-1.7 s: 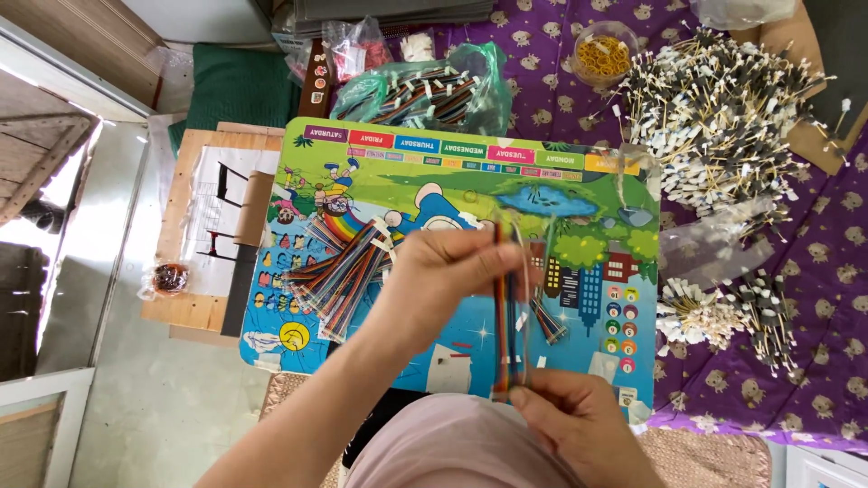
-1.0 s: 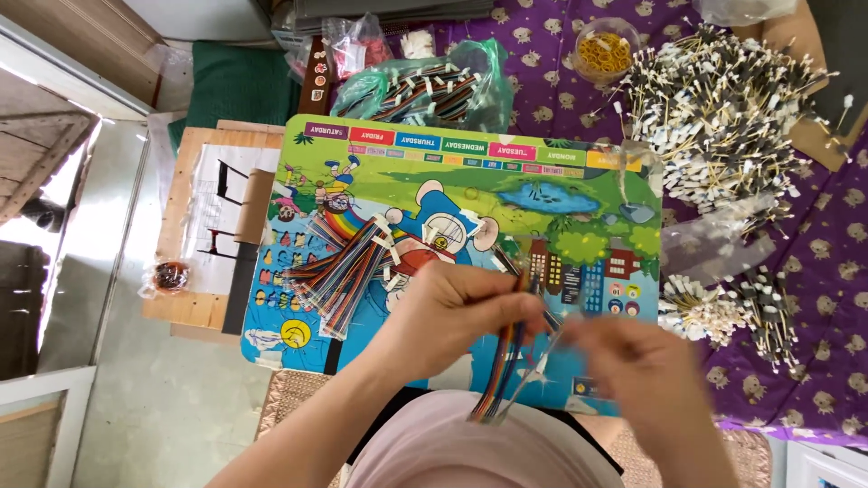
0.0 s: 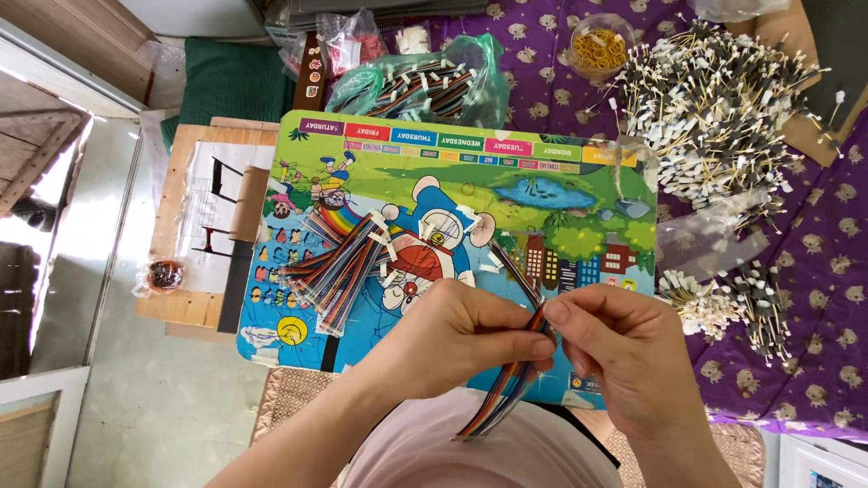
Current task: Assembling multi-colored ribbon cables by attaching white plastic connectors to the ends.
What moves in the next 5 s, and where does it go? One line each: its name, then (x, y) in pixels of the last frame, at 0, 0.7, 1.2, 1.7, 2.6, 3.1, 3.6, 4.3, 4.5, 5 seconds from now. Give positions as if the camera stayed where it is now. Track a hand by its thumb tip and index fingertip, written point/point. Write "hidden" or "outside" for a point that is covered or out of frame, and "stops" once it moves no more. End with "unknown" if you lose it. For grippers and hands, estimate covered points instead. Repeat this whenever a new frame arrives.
multi-colored ribbon cable: (515, 373) (512, 374) (505, 372) (498, 372) (471, 350) (456, 361) (451, 370) (446, 367) stops
white plastic connector: hidden hidden hidden hidden hidden (536, 314) (535, 336) stops
left hand: (550, 347)/(519, 369) (547, 342)/(551, 358) (543, 338)/(549, 355) (539, 339)/(539, 358) (534, 311)/(538, 327) (516, 326)/(526, 338) (518, 344)/(520, 360) (514, 346)/(514, 362) (514, 346)/(510, 363) (512, 347)/(503, 365)
right hand: (557, 309)/(546, 311) (561, 309)/(546, 329) (573, 298)/(586, 363) (563, 311)/(534, 304) (559, 285)/(530, 302) (548, 319)/(532, 293) (546, 337)/(526, 312) (550, 343)/(532, 318) stops

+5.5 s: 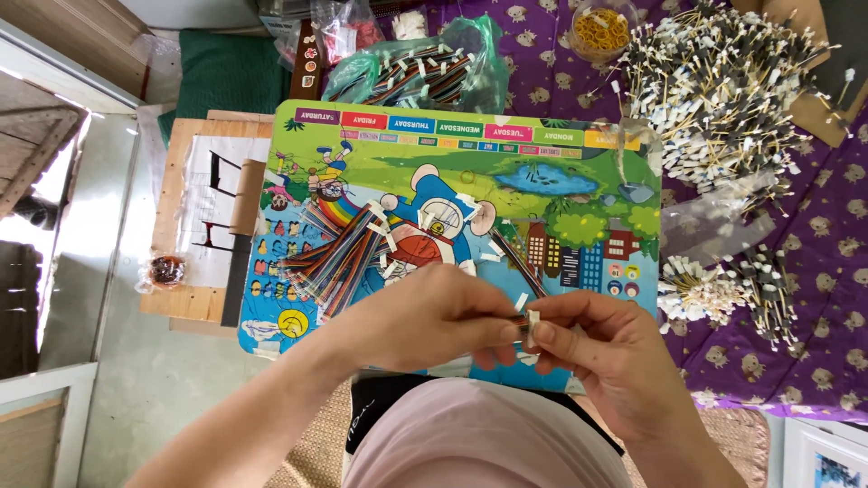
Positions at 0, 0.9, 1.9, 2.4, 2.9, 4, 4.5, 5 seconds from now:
multi-colored ribbon cable: (441, 350) (444, 334) (482, 274) (489, 260) (500, 273) (482, 270) (474, 278) (465, 301)
white plastic connector: (533, 327) (528, 300) (487, 172) (496, 162) (514, 207) (509, 234) (503, 235) (500, 249)
left hand: (513, 328)/(504, 354) (504, 314)/(507, 328) (497, 238)/(500, 198) (501, 270)/(479, 185) (510, 323)/(517, 318) (530, 311)/(534, 321) (518, 313)/(522, 325) (507, 318)/(507, 331)
right hand: (536, 334)/(531, 313) (536, 303)/(532, 283) (491, 347)/(475, 346) (499, 338)/(486, 343) (498, 351)/(487, 345) (572, 288)/(554, 282) (569, 298)/(541, 291) (554, 298)/(533, 292)

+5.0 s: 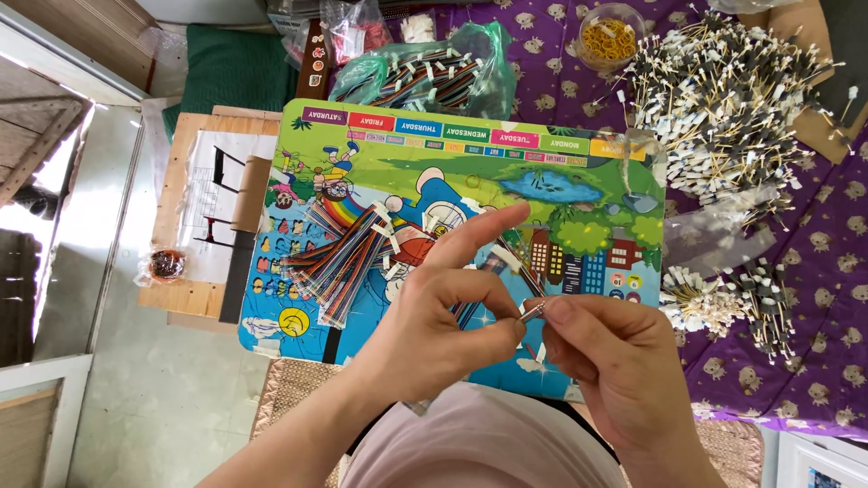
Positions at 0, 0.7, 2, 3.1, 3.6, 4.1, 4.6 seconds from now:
multi-colored ribbon cable: (469, 306) (490, 273) (516, 311) (511, 309) (510, 301) (473, 298) (336, 250)
white plastic connector: (506, 256) (512, 254) (543, 314) (535, 309) (531, 309) (529, 305) (389, 234)
left hand: (512, 326)/(511, 339) (514, 313)/(517, 327) (501, 337)/(493, 362) (495, 325)/(487, 351) (500, 316)/(500, 334) (510, 317)/(496, 288) (373, 262)/(374, 255)
right hand: (558, 307)/(536, 300) (557, 295)/(538, 285) (556, 329)/(544, 313) (544, 327)/(538, 305) (535, 324)/(527, 303) (538, 319)/(529, 302) (553, 306)/(565, 293)

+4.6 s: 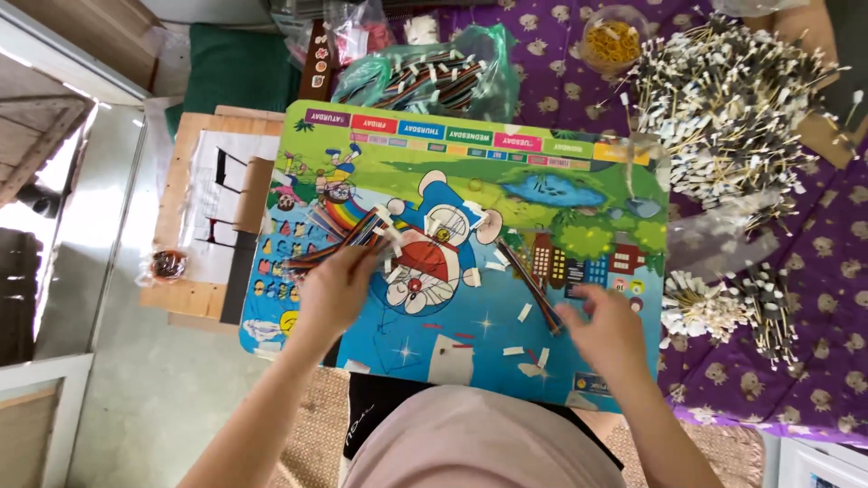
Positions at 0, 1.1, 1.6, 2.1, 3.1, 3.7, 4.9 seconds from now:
multi-colored ribbon cable: (530, 287) (527, 251) (525, 259) (536, 253) (495, 298) (495, 376) (485, 379)
left hand: (377, 265)/(377, 259) (518, 299)/(549, 304) (538, 323)/(553, 311) (540, 335)/(561, 328) (489, 228)/(507, 229) (553, 343)/(539, 358) (548, 340)/(529, 361)
right hand: (556, 311)/(569, 298) (534, 326)/(546, 326) (523, 345)/(521, 353) (535, 349)/(551, 374) (516, 381)/(495, 372) (555, 302)/(531, 304) (565, 310)/(523, 308)

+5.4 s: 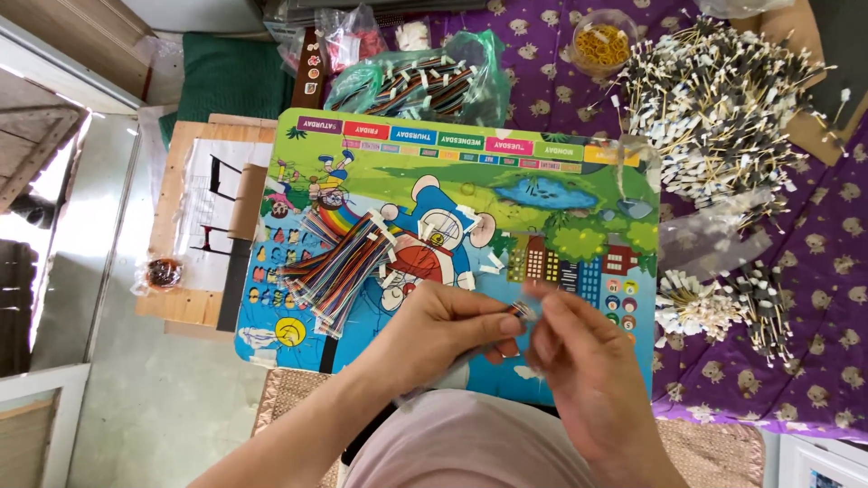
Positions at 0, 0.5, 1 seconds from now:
multi-colored ribbon cable: (458, 361) (451, 391) (439, 397)
left hand: (515, 327)/(522, 335) (512, 376)/(519, 387) (511, 397)/(515, 408)
right hand: (548, 309)/(522, 294) (528, 342)/(528, 333) (527, 365)/(514, 357)

